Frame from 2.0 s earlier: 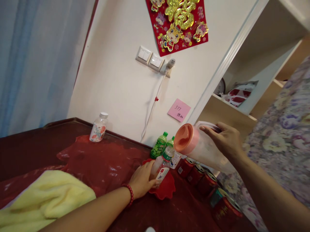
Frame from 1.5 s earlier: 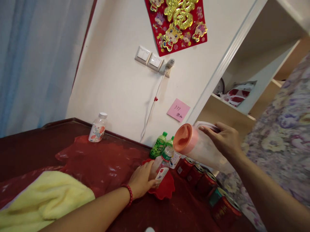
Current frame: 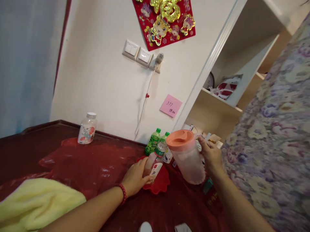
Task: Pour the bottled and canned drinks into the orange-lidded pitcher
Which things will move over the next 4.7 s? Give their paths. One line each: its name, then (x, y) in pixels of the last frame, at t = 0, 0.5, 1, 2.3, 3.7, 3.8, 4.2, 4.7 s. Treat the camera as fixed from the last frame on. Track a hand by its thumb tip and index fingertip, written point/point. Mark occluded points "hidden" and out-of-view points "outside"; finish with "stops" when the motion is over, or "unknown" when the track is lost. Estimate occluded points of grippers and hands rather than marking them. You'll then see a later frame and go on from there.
clear pitcher with orange lid: (187, 157) (187, 170) (190, 174) stops
small white bottle cap: (145, 227) (145, 227) (145, 227) (163, 144) (162, 145) (162, 146) (162, 146) hidden
right hand: (198, 137)/(202, 148) (208, 161)/(205, 170) (220, 180)/(217, 179) (163, 144)/(160, 139) (161, 143)/(161, 144) stops

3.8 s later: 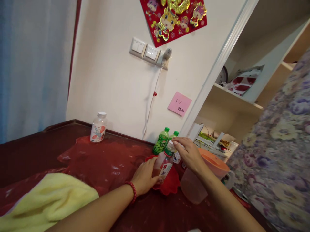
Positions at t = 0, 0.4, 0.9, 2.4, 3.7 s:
tea bottle with white label and green neck band: (164, 165) (164, 164) (164, 165) (164, 165) (186, 165)
small white bottle cap: (171, 145) (171, 145) hidden (171, 144) (165, 142)

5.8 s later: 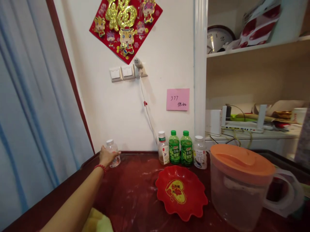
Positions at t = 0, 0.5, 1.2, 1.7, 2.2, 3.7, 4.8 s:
clear bottle with peach label: (112, 155) (126, 154) (158, 152) (162, 163) (161, 162) (177, 176) (176, 175)
wide white bottle cap: (109, 142) (127, 143) (169, 146) (178, 167) (178, 166) hidden hidden

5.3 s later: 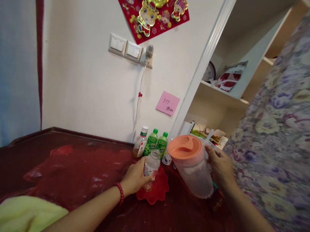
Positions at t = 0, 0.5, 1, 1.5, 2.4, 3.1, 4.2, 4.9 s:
clear pitcher with orange lid: (191, 166) (183, 155) (182, 151) (180, 149) (178, 148) (178, 147) stops
right hand: (205, 145)/(209, 156) (191, 134)/(202, 145) (186, 132)/(201, 141) (182, 131)/(196, 137) (180, 129)/(196, 134) (179, 130)/(194, 133) (177, 130)/(194, 134) (175, 129)/(192, 133)

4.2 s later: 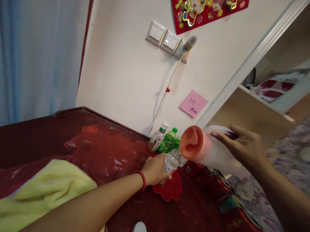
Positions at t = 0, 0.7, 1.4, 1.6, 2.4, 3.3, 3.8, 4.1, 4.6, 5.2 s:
clear pitcher with orange lid: (213, 151) (212, 149) (210, 148) (209, 147) (215, 171) (209, 183) (214, 188) stops
wide white bottle cap: (139, 227) (139, 227) (139, 227) (139, 227) (139, 227) (139, 227) (139, 227) (139, 227) outside (188, 153)
left hand: (171, 178)/(169, 160) (171, 178)/(169, 161) (171, 179)/(169, 161) (171, 179)/(169, 161) (169, 175)/(169, 159) (170, 170)/(169, 153) (170, 173)/(169, 155) (169, 174)/(169, 155) (170, 175)/(169, 157) (170, 176)/(169, 158)
right hand: (212, 133)/(229, 142) (210, 132)/(227, 140) (206, 131)/(223, 138) (205, 132)/(221, 138) (247, 160)/(245, 174) (235, 195)/(230, 193) (242, 218)/(247, 220) (238, 215)/(243, 214) outside/(134, 215) (188, 154)/(183, 146)

